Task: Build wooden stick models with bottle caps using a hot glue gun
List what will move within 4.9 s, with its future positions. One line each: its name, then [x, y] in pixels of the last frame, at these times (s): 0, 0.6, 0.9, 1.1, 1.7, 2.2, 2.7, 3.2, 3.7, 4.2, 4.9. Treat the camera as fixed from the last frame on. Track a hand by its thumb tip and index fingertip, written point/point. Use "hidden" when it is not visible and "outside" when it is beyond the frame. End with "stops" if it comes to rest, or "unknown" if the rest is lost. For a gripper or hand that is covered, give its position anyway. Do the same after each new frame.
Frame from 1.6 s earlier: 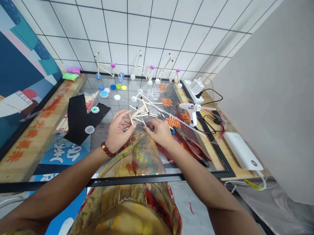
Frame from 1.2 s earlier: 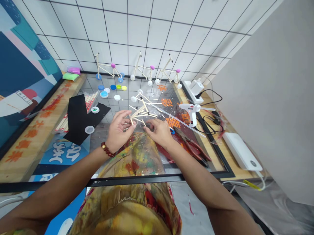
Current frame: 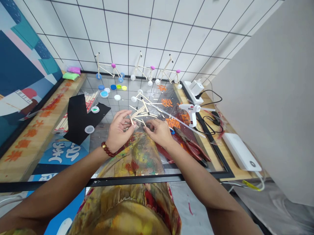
left hand: [137, 125]/[133, 113] [137, 126]/[133, 113] [137, 125]/[133, 113] [137, 125]/[133, 113] [137, 126]/[133, 112] [136, 125]/[132, 111] [137, 126]/[132, 112] [137, 124]/[132, 111] [138, 125]/[133, 112] [135, 120]/[130, 107] [130, 121]/[134, 102]

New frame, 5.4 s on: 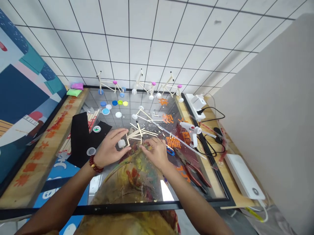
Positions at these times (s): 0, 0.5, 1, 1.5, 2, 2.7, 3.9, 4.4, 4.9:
wooden stick bicycle frame with white cap wheel: [135, 134] [134, 136] [134, 136] [134, 138] [134, 136] [134, 137] [130, 137] [121, 130] [118, 130]
left hand: [129, 146]/[130, 131] [128, 145]/[129, 130] [128, 145]/[130, 130] [128, 147]/[130, 130] [129, 147]/[127, 130] [129, 148]/[127, 130] [127, 149]/[123, 130] [117, 137]/[119, 131] [113, 133]/[119, 132]
right hand: [141, 145]/[144, 145] [141, 145]/[143, 145] [143, 144]/[144, 146] [142, 145]/[145, 146] [141, 145]/[145, 146] [144, 143]/[145, 148] [140, 146]/[144, 143] [150, 139]/[161, 122] [172, 127]/[168, 127]

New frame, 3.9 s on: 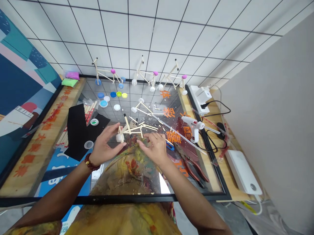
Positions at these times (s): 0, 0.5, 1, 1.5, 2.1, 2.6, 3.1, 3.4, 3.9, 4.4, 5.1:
wooden stick bicycle frame with white cap wheel: [129, 131] [119, 124] [115, 124] [123, 128] [129, 135] [129, 136] [128, 134] [126, 130] [125, 128] [130, 137] [134, 143]
left hand: [125, 143]/[121, 124] [114, 131]/[117, 125] [110, 127]/[117, 126] [121, 142]/[115, 123] [127, 146]/[122, 127] [127, 147]/[123, 128] [127, 146]/[121, 127] [125, 144]/[118, 125] [119, 136]/[124, 130] [122, 137]/[136, 142] [128, 141]/[138, 148]
right hand: [139, 140]/[143, 137] [150, 133]/[161, 116] [174, 122]/[169, 122] [146, 138]/[146, 132] [144, 138]/[145, 145] [144, 139]/[146, 146] [143, 139]/[146, 145] [143, 140]/[146, 138] [149, 138]/[152, 131] [153, 134]/[152, 130] [143, 138]/[143, 130]

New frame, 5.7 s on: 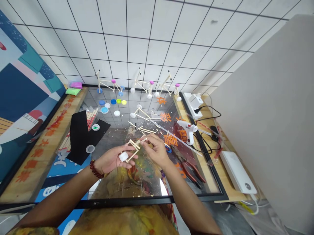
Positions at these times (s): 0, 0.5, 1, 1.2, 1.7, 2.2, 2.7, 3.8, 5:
left hand: [130, 145]/[135, 149] [125, 144]/[125, 139] [129, 152]/[126, 136] [130, 155]/[129, 138] [129, 155]/[129, 140] [131, 148]/[127, 132] [130, 146]/[131, 135] [131, 150]/[130, 131] [132, 150]/[129, 132]
right hand: [142, 142]/[139, 142] [139, 143]/[138, 144] [139, 145]/[139, 141] [140, 145]/[140, 141] [138, 146]/[137, 145] [138, 147]/[137, 145] [139, 146]/[136, 145] [174, 149]/[174, 146] [186, 146]/[188, 142]

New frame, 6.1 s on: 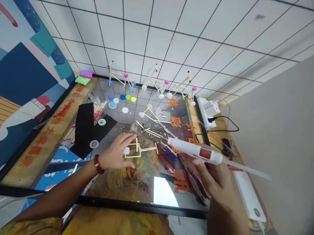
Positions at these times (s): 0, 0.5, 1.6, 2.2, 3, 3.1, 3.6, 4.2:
white hot glue gun: [197, 152] [166, 151] [164, 151] [164, 151] [165, 153] [166, 152] [164, 151] [180, 154]
right hand: [192, 160]/[189, 149] [169, 159]/[165, 148] [167, 158]/[165, 149] [167, 159]/[166, 151] [167, 160]/[167, 151] [167, 160]/[167, 152] [165, 158]/[165, 150] [177, 162]/[176, 154]

